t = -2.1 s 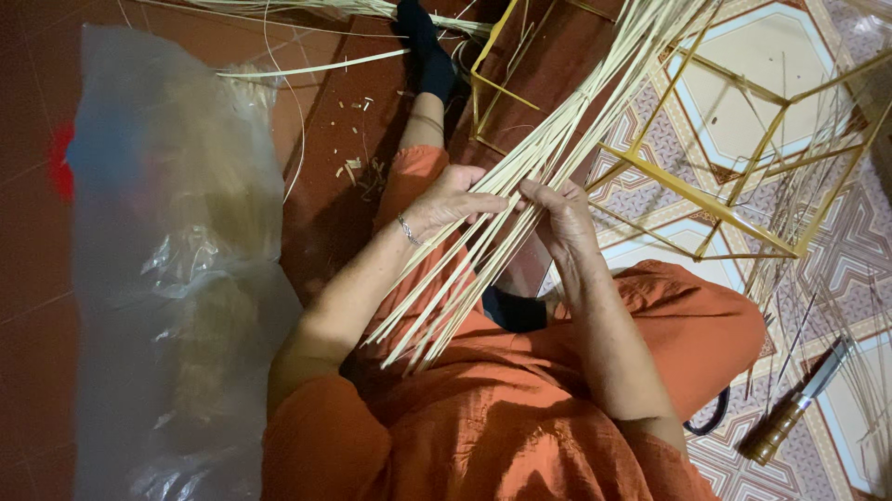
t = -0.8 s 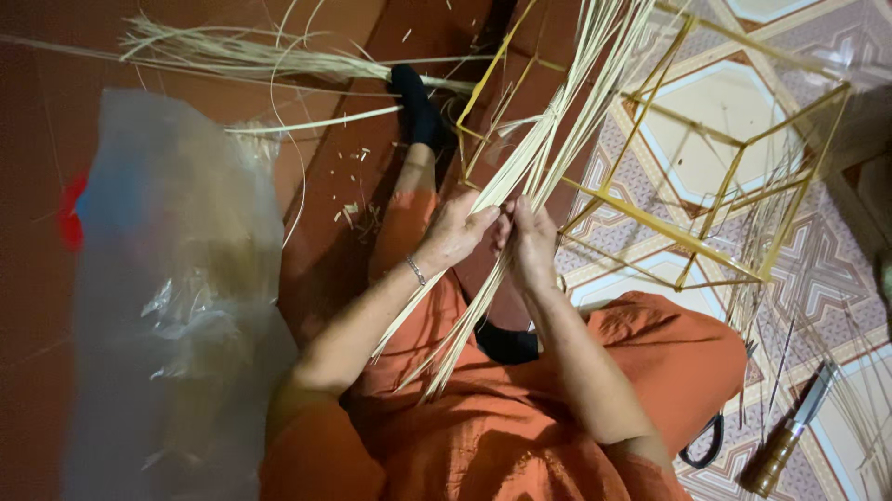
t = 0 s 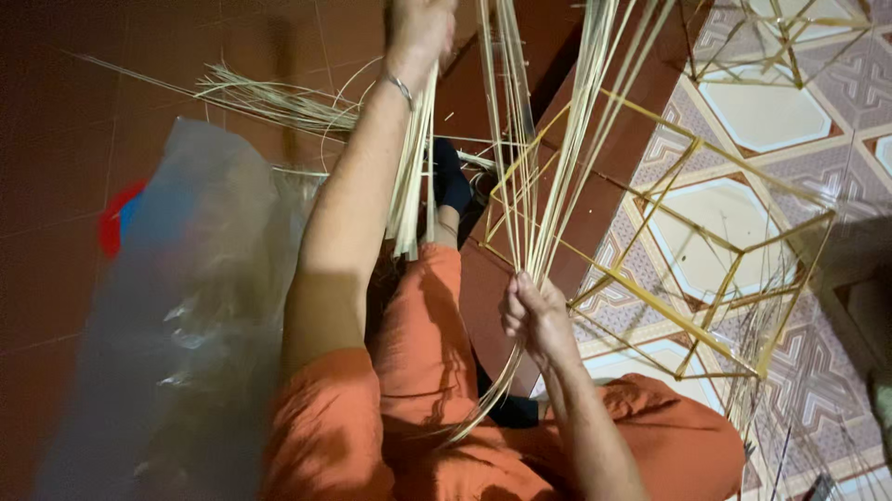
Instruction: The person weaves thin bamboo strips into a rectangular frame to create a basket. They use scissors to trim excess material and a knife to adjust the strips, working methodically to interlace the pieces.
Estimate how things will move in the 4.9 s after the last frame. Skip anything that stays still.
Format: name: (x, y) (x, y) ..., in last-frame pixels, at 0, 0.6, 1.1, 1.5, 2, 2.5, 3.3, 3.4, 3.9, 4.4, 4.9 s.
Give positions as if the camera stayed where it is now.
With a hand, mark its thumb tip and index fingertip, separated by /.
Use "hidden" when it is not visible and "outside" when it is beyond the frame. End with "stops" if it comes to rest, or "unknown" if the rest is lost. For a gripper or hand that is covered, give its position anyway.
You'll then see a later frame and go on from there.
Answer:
thick bundle of bamboo strips: (425, 77) (357, 103) (396, 205) (411, 200) stops
loose bundle of bamboo strips: (555, 216) (645, 259) (618, 255) (638, 280) (625, 314) (633, 313) (584, 220) (571, 234) (576, 207) (608, 266) (626, 283)
left hand: outside/(447, 1) (363, 125)/(355, 113) (399, 252)/(384, 230) (499, 309)/(511, 301) (541, 392)/(542, 406) (554, 425)/(563, 425) (606, 246)/(617, 240) (583, 273)/(592, 263) (571, 261)/(575, 259) (583, 270)/(582, 267) (579, 287)/(579, 287)
right hand: (527, 274)/(517, 290) (621, 277)/(605, 285) (584, 276)/(585, 259) (628, 273)/(633, 252) (658, 311)/(642, 297) (618, 328)/(602, 315) (535, 293)/(531, 272) (523, 307)/(528, 282) (532, 316)/(527, 306) (592, 339)/(586, 338) (605, 362)/(598, 367)

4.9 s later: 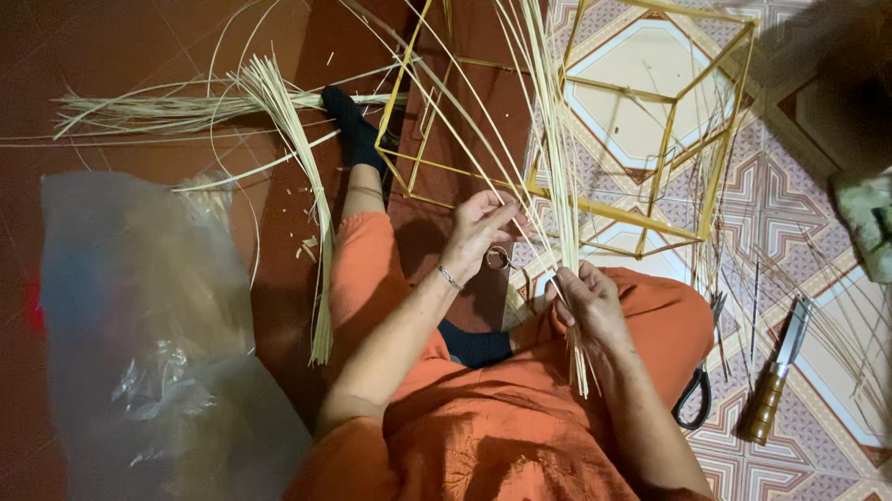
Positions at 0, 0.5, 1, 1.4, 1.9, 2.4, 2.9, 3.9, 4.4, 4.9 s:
loose bundle of bamboo strips: (560, 181) (558, 190) (545, 190) (531, 189) (542, 195) (533, 194) (536, 195) (531, 192) (533, 193) (522, 190)
left hand: (515, 204)/(517, 202) (504, 210)/(501, 209) (511, 211)/(511, 208) (520, 211)/(519, 209) (511, 208)/(518, 208) (520, 211)/(524, 216) (513, 212)/(519, 213) (517, 211)/(515, 211) (534, 206)/(536, 204) (532, 210)/(529, 217)
right hand: (563, 270)/(558, 276) (559, 277)/(551, 281) (549, 281)/(545, 278) (551, 283)/(545, 282) (555, 281)/(550, 275) (556, 283)/(554, 282) (562, 279)/(556, 277) (559, 281)/(557, 268) (563, 284)/(555, 267) (557, 289)/(549, 275)

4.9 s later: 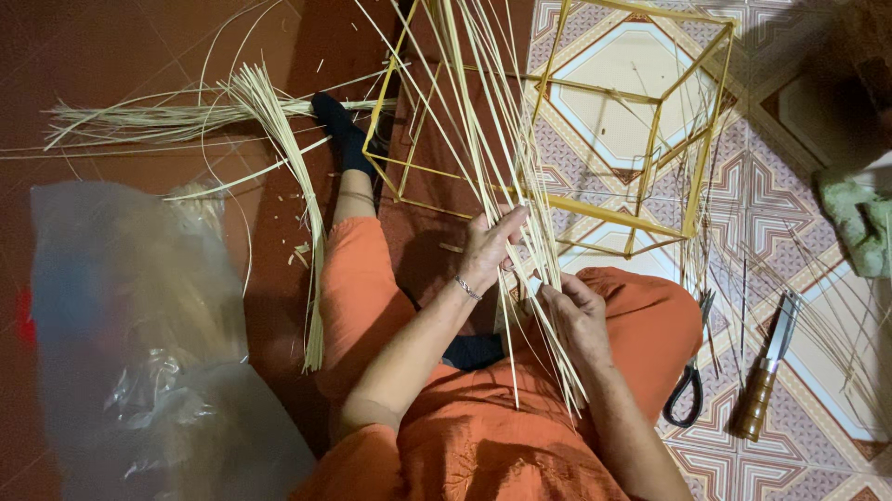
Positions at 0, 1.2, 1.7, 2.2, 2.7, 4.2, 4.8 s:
loose bundle of bamboo strips: (511, 192) (505, 195) (491, 197) (489, 198) (487, 198) (493, 201) (497, 191)
right hand: (548, 289)/(541, 276) (554, 283)/(550, 282) (563, 277)/(559, 278) (561, 279)/(559, 280) (561, 278)/(555, 278) (553, 283)/(553, 280) (566, 220)/(544, 224)

